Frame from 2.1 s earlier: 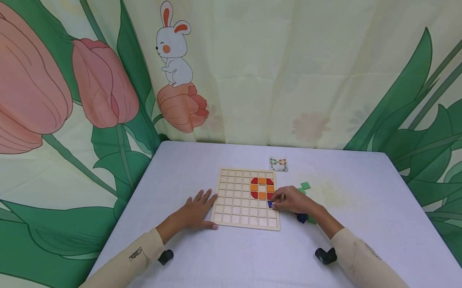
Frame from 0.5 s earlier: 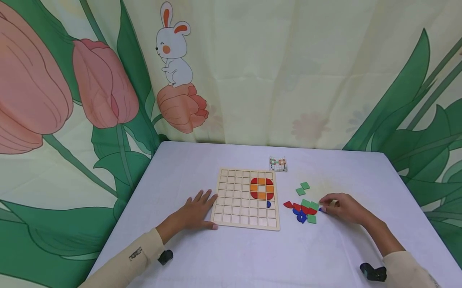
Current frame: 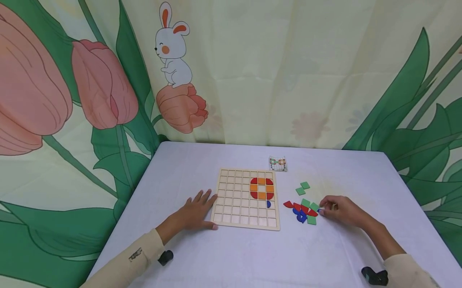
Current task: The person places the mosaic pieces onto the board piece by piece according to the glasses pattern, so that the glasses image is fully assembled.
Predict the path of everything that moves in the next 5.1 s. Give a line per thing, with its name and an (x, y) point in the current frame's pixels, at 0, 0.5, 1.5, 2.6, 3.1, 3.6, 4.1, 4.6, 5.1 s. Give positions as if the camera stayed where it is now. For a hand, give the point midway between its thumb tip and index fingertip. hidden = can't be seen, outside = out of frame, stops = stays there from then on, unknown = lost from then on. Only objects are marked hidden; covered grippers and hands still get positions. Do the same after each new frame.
blue semicircle tile: (320, 210) (319, 211) (319, 208) (285, 203) (273, 210) (270, 211) stops
right hand: (323, 212) (323, 211) (321, 212) (285, 206) (274, 213) (270, 215) (273, 215) (273, 214) (292, 207)

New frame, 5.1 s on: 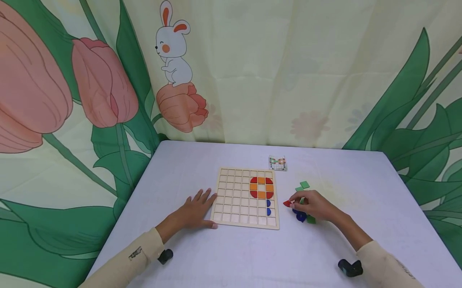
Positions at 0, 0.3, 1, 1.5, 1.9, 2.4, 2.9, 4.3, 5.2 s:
blue semicircle tile: (295, 211) (295, 210) (292, 211) (292, 210) (291, 210) (291, 210) (291, 209) (285, 210) (273, 214)
right hand: (292, 206) (296, 212) (293, 213) (294, 213) (294, 211) (293, 212) (291, 212) (286, 214) (274, 218)

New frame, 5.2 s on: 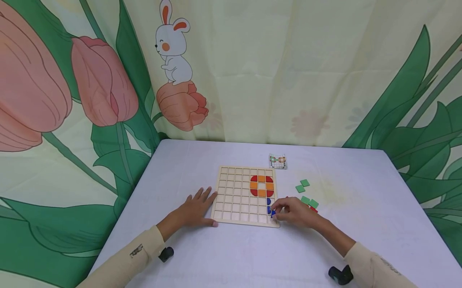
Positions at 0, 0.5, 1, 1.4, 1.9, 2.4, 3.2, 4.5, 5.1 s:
blue semicircle tile: (273, 213) (264, 215) stops
right hand: (274, 216) (264, 220) (262, 221) (263, 222) (264, 221) (264, 223) (266, 221) (307, 184) (307, 183)

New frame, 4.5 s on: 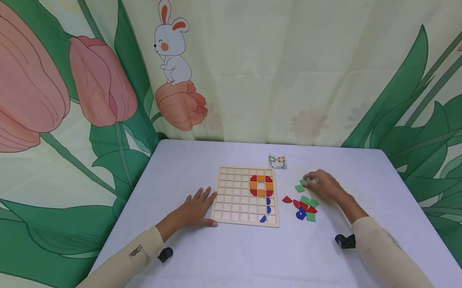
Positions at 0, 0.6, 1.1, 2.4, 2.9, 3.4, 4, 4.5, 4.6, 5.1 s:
green square tile: (304, 182) (304, 182) (303, 181) (249, 184) (244, 184) stops
right hand: (306, 183) (306, 183) (305, 182) (252, 185) (247, 186) (248, 186) (254, 180) (289, 180) (294, 182) (302, 188)

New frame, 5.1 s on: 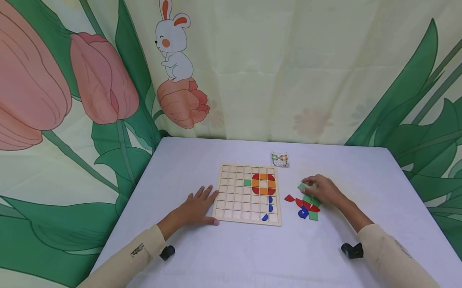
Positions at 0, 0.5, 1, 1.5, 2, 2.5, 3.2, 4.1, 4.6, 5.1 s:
green square tile: (302, 187) (302, 186) (293, 182) (274, 178) (257, 176) (244, 179) (239, 182) stops
right hand: (304, 187) (303, 187) (293, 184) (276, 178) (258, 177) (245, 180) (240, 183) (253, 179) (287, 192) (290, 200)

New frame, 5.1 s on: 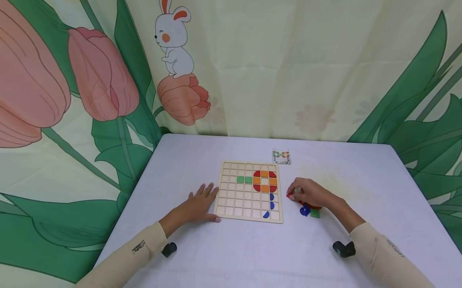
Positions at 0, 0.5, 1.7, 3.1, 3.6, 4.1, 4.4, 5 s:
red quarter-circle tile: (290, 196) (292, 196) (265, 183) (241, 171) stops
right hand: (291, 197) (291, 198) (266, 184) (242, 175) (242, 174) (242, 174) (242, 173) (284, 181)

